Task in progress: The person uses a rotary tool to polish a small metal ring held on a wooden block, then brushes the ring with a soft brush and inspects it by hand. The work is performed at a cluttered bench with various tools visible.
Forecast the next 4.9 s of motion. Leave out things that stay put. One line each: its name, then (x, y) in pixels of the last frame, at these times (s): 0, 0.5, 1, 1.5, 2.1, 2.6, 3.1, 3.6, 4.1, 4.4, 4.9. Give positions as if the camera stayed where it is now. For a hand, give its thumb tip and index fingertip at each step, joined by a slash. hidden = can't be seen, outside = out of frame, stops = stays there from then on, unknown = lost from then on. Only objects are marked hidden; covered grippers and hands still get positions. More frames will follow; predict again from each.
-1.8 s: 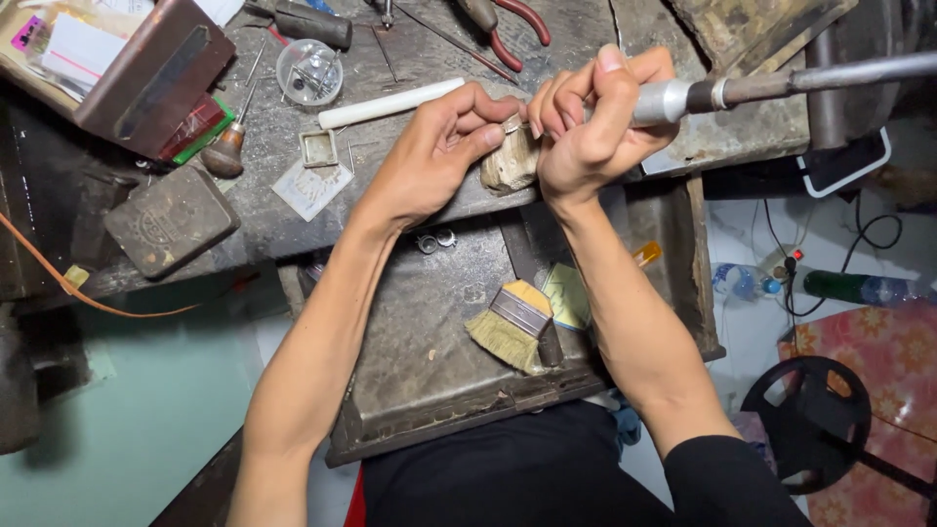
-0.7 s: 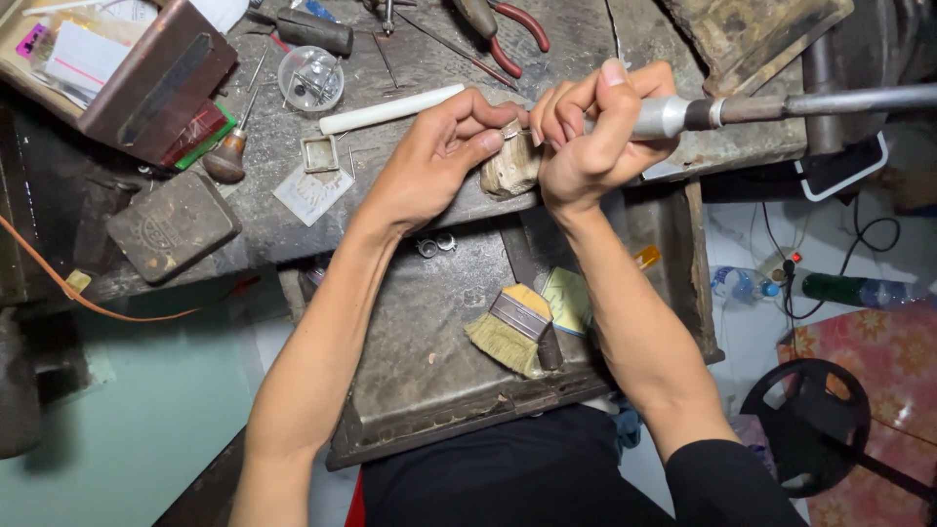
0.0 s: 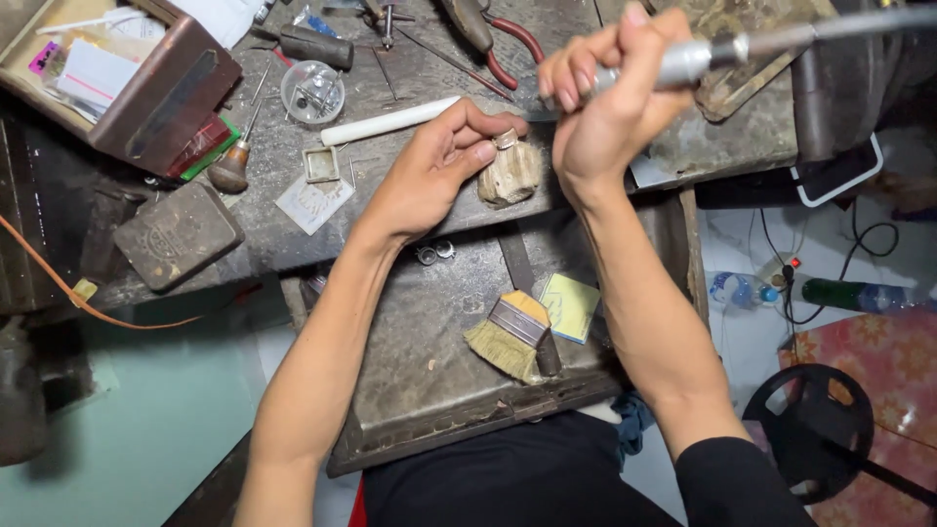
silver rotary tool handpiece: (662, 67) (547, 12) (584, 20) (527, 11) (660, 82) (648, 110) stops
right hand: (629, 14)/(619, 57) outside/(522, 13) outside/(546, 33) outside/(501, 38) (642, 21)/(636, 74) (625, 59)/(625, 101) (621, 62)/(625, 104) (619, 62)/(625, 102) (611, 66)/(617, 103) stops

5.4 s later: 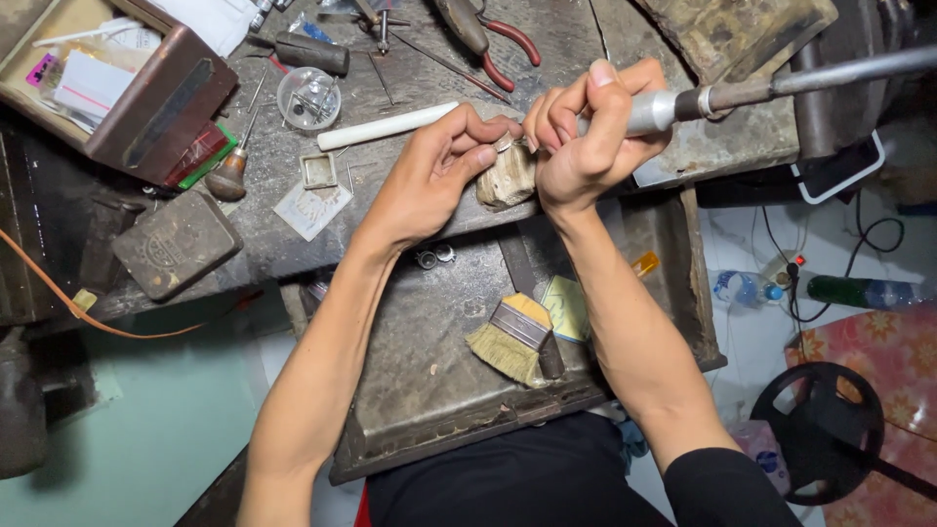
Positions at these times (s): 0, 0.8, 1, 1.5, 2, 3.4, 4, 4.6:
silver rotary tool handpiece: (637, 113) (574, 3) (552, 13) (540, 19) (654, 55) (639, 115) (640, 112) (660, 110)
right hand: (601, 71)/(607, 106) outside/(537, 30) outside/(524, 39) outside/(520, 34) (616, 11)/(621, 67) (601, 69)/(606, 110) (600, 67)/(606, 108) (623, 65)/(627, 104)

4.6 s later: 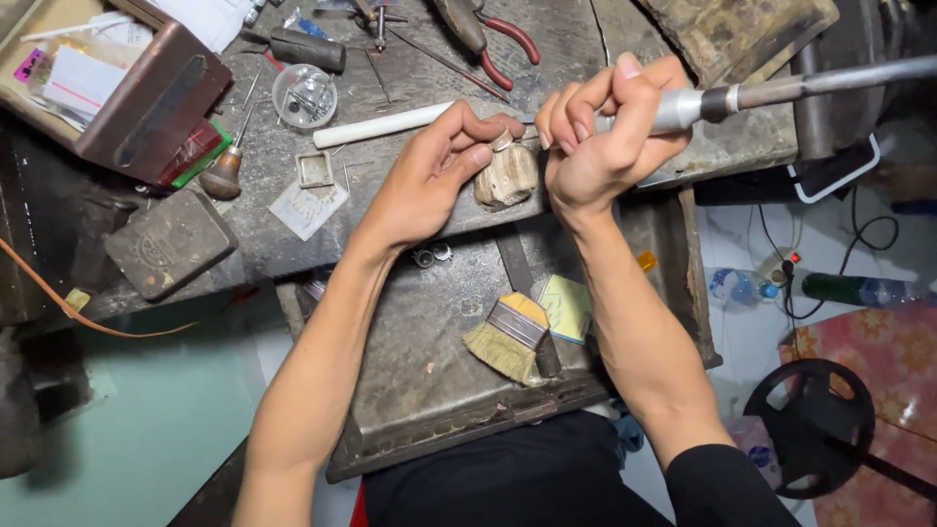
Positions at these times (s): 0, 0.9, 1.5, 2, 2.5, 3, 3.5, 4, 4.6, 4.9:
silver rotary tool handpiece: (659, 111) (642, 136) (631, 135) (631, 135) (649, 132) (642, 132) (630, 139) (636, 133) stops
right hand: (622, 65)/(626, 105) (606, 89)/(607, 122) (594, 90)/(598, 122) (593, 89)/(597, 121) (616, 85)/(615, 117) (607, 83)/(607, 119) (593, 94)/(599, 125) (598, 88)/(603, 120) stops

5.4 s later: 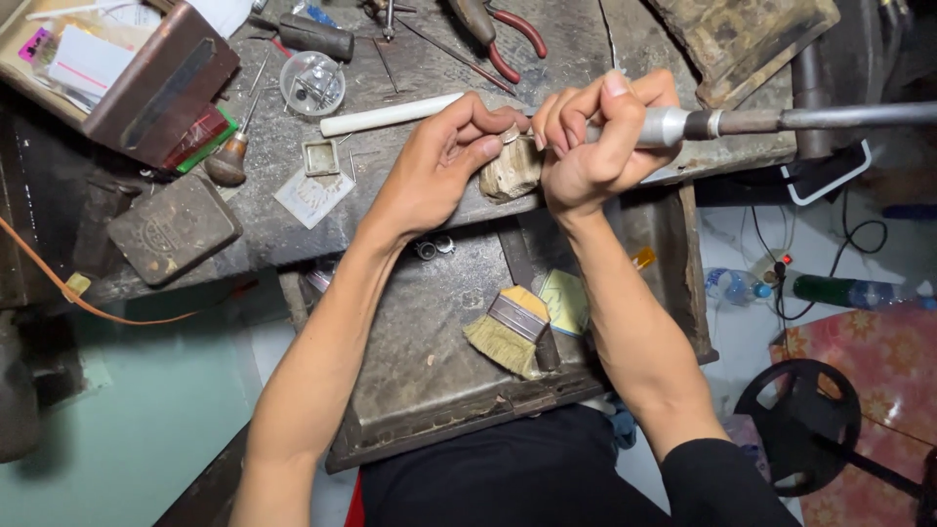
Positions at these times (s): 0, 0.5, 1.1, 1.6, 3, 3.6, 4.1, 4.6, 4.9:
silver rotary tool handpiece: (647, 127) (649, 126) (647, 121) (697, 110) (635, 29) (628, 24) (627, 33) stops
small metal ring: (509, 135) (509, 134) (508, 136) (508, 135) (501, 114) (492, 103) (483, 156) (477, 185) (471, 211)
flat brush with yellow handle: (509, 328) (509, 328) (509, 328) (509, 328) (509, 328) (509, 328) (509, 328) (503, 322) (542, 241)
left hand: (498, 144)/(500, 141) (499, 143)/(501, 141) (498, 145)/(498, 143) (499, 144)/(502, 139) (503, 140)/(507, 102) (493, 119)/(494, 86) (490, 170)/(485, 129) (477, 197)/(478, 156) (481, 238)/(477, 221)
right hand: (611, 81)/(615, 113) (615, 79)/(616, 112) (608, 76)/(613, 111) (662, 63)/(654, 100) outside outside/(696, 12) (529, 237)/(534, 219) (510, 343)/(513, 301) (544, 246)/(578, 197)

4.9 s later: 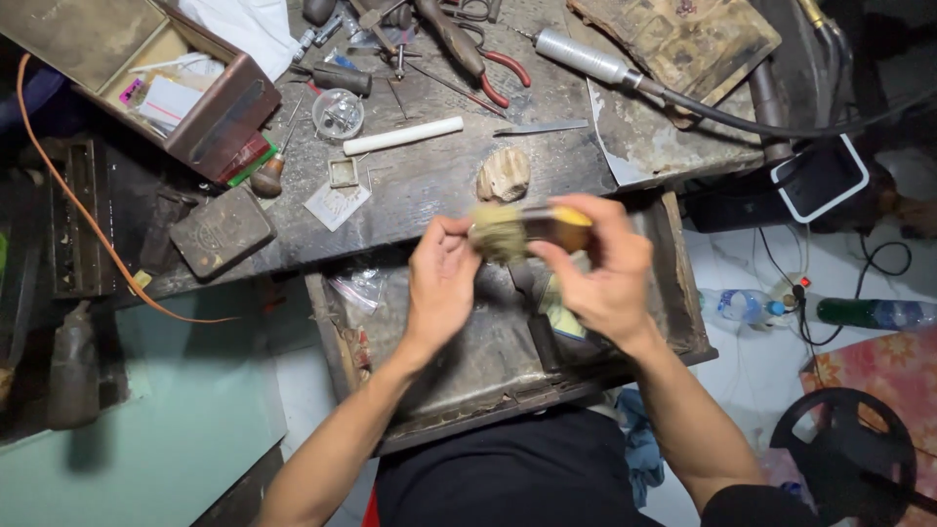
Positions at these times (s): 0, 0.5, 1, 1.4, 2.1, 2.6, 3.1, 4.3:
small metal ring: (469, 214) (463, 250) (466, 264) hidden hidden hidden hidden (520, 261)
flat brush with yellow handle: (527, 231) (552, 236) (516, 245) (604, 174) (634, 66) (530, 98) (563, 180) (580, 157)
thin flat metal file: (542, 129) (542, 129) (542, 129) (542, 129) (526, 88) (494, 50) (483, 74) (484, 73)
left hand: (480, 241)/(476, 227) (454, 244)/(461, 252) (456, 258)/(467, 261) (487, 193)/(510, 184) (480, 108)/(481, 121) (456, 89)/(467, 98) (470, 168)/(484, 129) (526, 270)/(523, 259)
right hand: (531, 239)/(557, 193) (550, 251)/(584, 209) (524, 251)/(528, 211) (603, 187)/(631, 156) (635, 85)/(661, 49) (587, 129)/(534, 110) (597, 199)/(552, 183) (632, 171)/(580, 146)

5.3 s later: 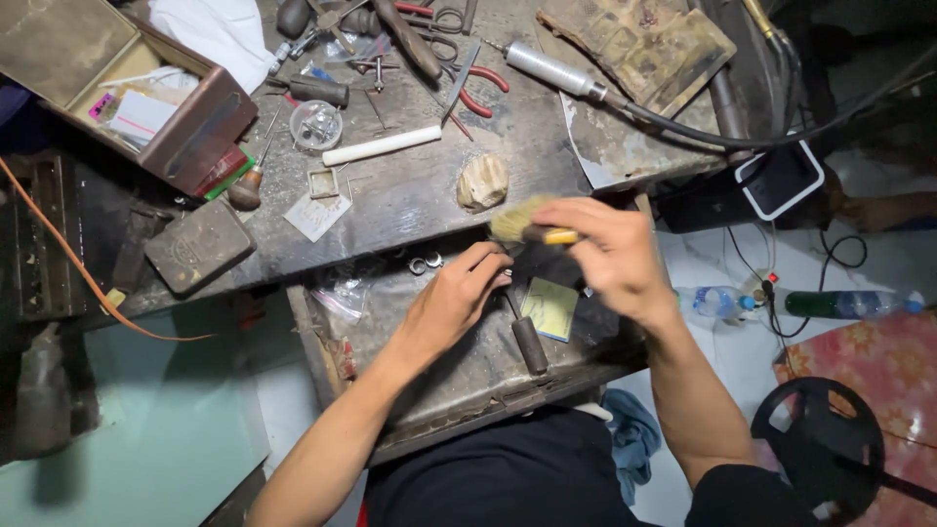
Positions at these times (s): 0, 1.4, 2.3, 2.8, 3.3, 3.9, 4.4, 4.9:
small metal ring: (505, 272) hidden (482, 270) hidden hidden (452, 261) (453, 255) (458, 255)
flat brush with yellow handle: (530, 227) (477, 234) (510, 215) (500, 244) (496, 245) (510, 229) (558, 110) (554, 97)
left hand: (510, 279)/(510, 269) (499, 327)/(504, 331) (493, 282)/(485, 258) (466, 266)/(457, 251) (454, 265)/(452, 245) (460, 269)/(445, 248) (456, 268)/(446, 252) (462, 264)/(453, 246)
right hand: (579, 240)/(536, 222) (481, 228)/(465, 180) (520, 223)/(518, 189) (522, 244)/(516, 223) (514, 245)/(512, 220) (528, 237)/(525, 215) (570, 98)/(582, 51) (473, 237)/(474, 239)

